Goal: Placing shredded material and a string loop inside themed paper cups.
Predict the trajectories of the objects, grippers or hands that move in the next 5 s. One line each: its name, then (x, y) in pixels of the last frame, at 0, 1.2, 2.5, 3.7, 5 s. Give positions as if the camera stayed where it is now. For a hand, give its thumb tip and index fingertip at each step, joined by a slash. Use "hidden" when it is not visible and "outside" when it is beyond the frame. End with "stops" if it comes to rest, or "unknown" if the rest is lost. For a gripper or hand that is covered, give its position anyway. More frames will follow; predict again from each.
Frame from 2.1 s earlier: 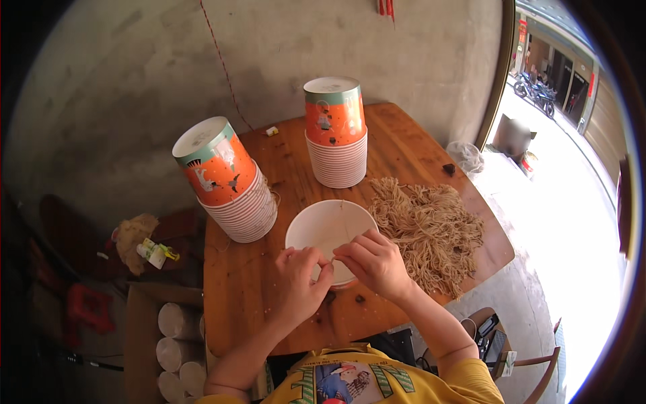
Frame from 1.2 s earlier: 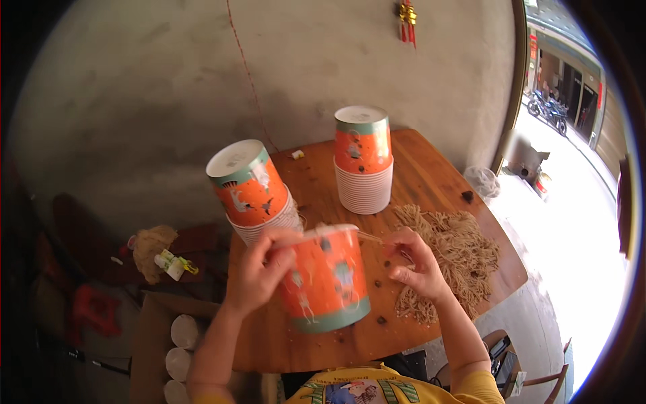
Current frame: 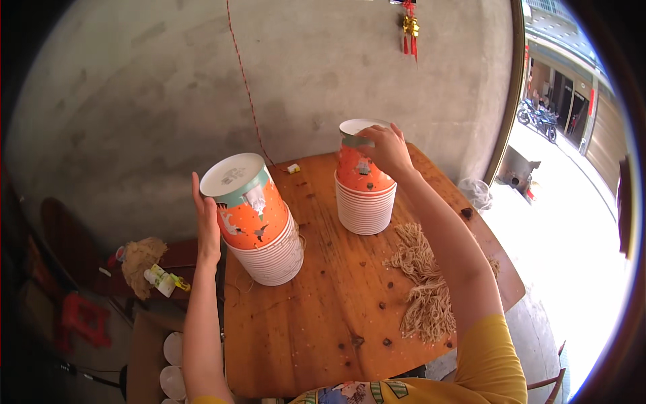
orange printed paper cup: (365, 157) (345, 273) (350, 272) (350, 272) (361, 272)
piece of tan twine: hidden hidden (389, 325) (365, 317) (364, 294)
left hand: (208, 195)/(196, 174) (352, 306)/(361, 289) (365, 340)/(369, 340) (353, 324)/(357, 310) (357, 286)/(362, 284)
right hand: (361, 146)/(360, 136) (441, 271)/(444, 269) (412, 311)/(415, 307) (370, 322)/(373, 320) (362, 295)/(370, 293)

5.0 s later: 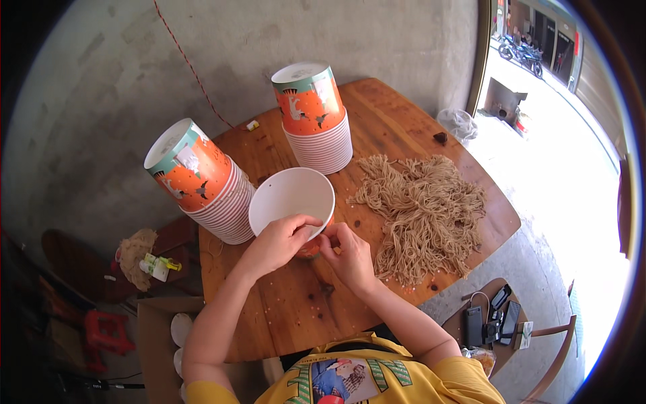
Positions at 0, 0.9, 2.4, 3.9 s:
orange printed paper cup: (294, 210) (293, 227) stops
piece of tan twine: (322, 236) (316, 217) (344, 228) (339, 234)
left hand: (310, 229)/(318, 227) (310, 205)/(309, 202) (339, 223)/(343, 227) (333, 233)/(331, 230)
right hand: (320, 239)/(329, 235) (322, 223)/(325, 216) (345, 232)/(353, 228) (342, 237)/(348, 232)

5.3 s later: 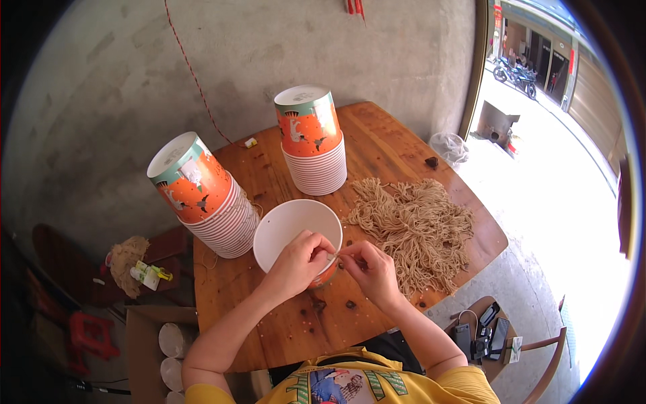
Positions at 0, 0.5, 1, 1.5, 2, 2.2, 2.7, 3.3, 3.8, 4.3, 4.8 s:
orange printed paper cup: (299, 241) (299, 241) (299, 241) (299, 241) (299, 241) (295, 257) (297, 252) (296, 247) (306, 245) (293, 249) (303, 243)
piece of tan twine: (337, 256) (338, 257) (338, 248) (344, 258) (307, 274) (298, 274) (300, 260) (294, 255) (305, 234) (312, 225) (326, 242)
left hand: (325, 253)/(327, 252) (328, 249)/(327, 249) (331, 249)/(331, 247) (320, 255)/(319, 252) (291, 283)/(286, 279) (296, 271)/(289, 270) (292, 288)/(291, 279) (294, 288)/(294, 281) (264, 268)/(267, 265) (251, 244)/(254, 241) (331, 283)/(339, 257)
right hand: (343, 258)/(347, 253) (346, 260)/(351, 256) (342, 258)/(347, 248) (357, 265)/(360, 260) (311, 263)/(310, 258) (301, 263)/(302, 260) (310, 241)/(314, 240) (301, 237)/(306, 234) (346, 208)/(336, 210) (424, 210)/(421, 211) (345, 289)/(338, 286)

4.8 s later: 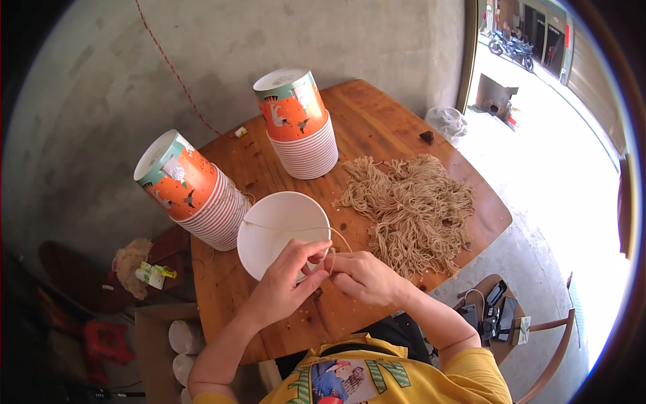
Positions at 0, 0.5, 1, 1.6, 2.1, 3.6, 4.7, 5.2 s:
piece of tan twine: (313, 228) (312, 222) (313, 220) (312, 219) (312, 219) (323, 210) (333, 221) (326, 245)
left hand: (321, 271)/(326, 244) (331, 262)/(328, 257) (304, 243)/(304, 242) (306, 246)/(311, 238) (312, 246)/(317, 242) (326, 222)/(327, 220) (335, 228)/(339, 232) (330, 227)/(338, 226)
right hand: (336, 276)/(330, 274) (330, 276)/(331, 271) (337, 252)/(335, 250) (327, 255)/(328, 253) (325, 253)/(327, 250) (333, 208)/(332, 209) (347, 227)/(346, 217) (335, 249)/(338, 243)

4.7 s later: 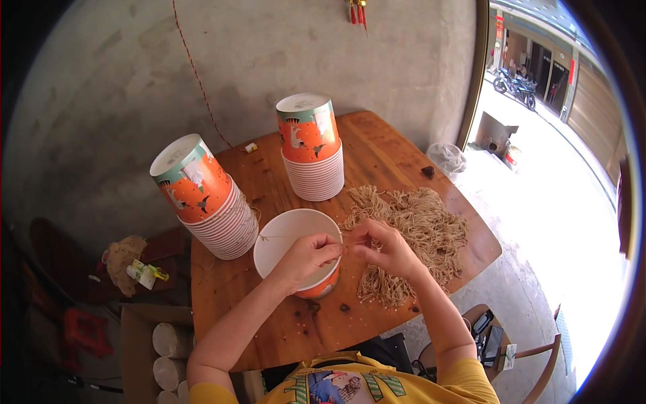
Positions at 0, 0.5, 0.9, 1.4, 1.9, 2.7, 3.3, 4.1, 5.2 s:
piece of tan twine: (341, 240) (332, 262) (337, 256) (337, 254) (340, 253) stops
left hand: (341, 247)/(345, 252) (337, 246)/(344, 246) (335, 255)/(342, 246) (340, 260)/(341, 244) (342, 263)/(343, 249) (336, 258)/(333, 253) (341, 258)/(336, 241) (342, 261)/(339, 248) (341, 256)/(335, 250)
right hand: (353, 246)/(354, 238) (340, 266)/(344, 261) (346, 263)/(342, 257) (347, 257)/(348, 252) (347, 257)/(352, 251) (345, 262)/(350, 258) (349, 255)/(352, 255) (353, 257)/(354, 251) (349, 263)/(349, 250)

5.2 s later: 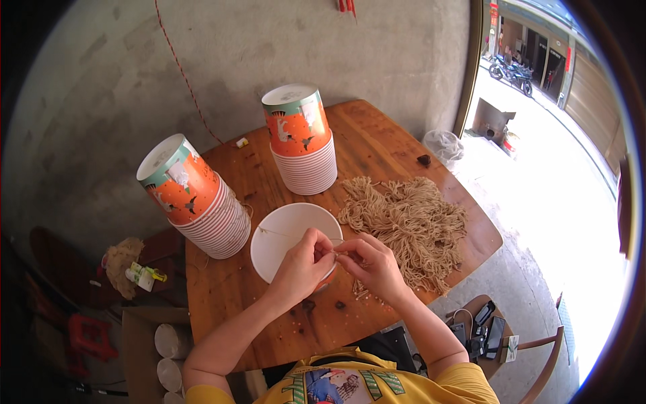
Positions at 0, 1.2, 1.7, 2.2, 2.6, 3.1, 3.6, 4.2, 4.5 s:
orange printed paper cup: (297, 246) (294, 250) (292, 249) (255, 269) (161, 150) (181, 176) stops
orange printed paper cup: (296, 121) (296, 121) (296, 121) (296, 121) (296, 121) (296, 121) (296, 118) (298, 95) (288, 211)
piece of tan twine: (334, 247) (307, 272) (311, 258) (262, 231) hidden hidden hidden hidden hidden
left hand: (333, 253)/(327, 247) (293, 288)/(287, 278) (300, 286)/(296, 283) (207, 236)/(211, 235) (97, 191)/(104, 133) (156, 179)/(136, 159) (173, 211)/(145, 195) (284, 195)/(253, 158) (290, 244)/(289, 222)
right hand: (342, 259)/(341, 247) (316, 267)/(316, 261) (324, 250)/(323, 247) (319, 307)/(304, 258) (195, 116)/(199, 119) (283, 121)/(283, 100) (300, 104)/(300, 95) (354, 101)/(357, 96) (372, 221)/(369, 216)

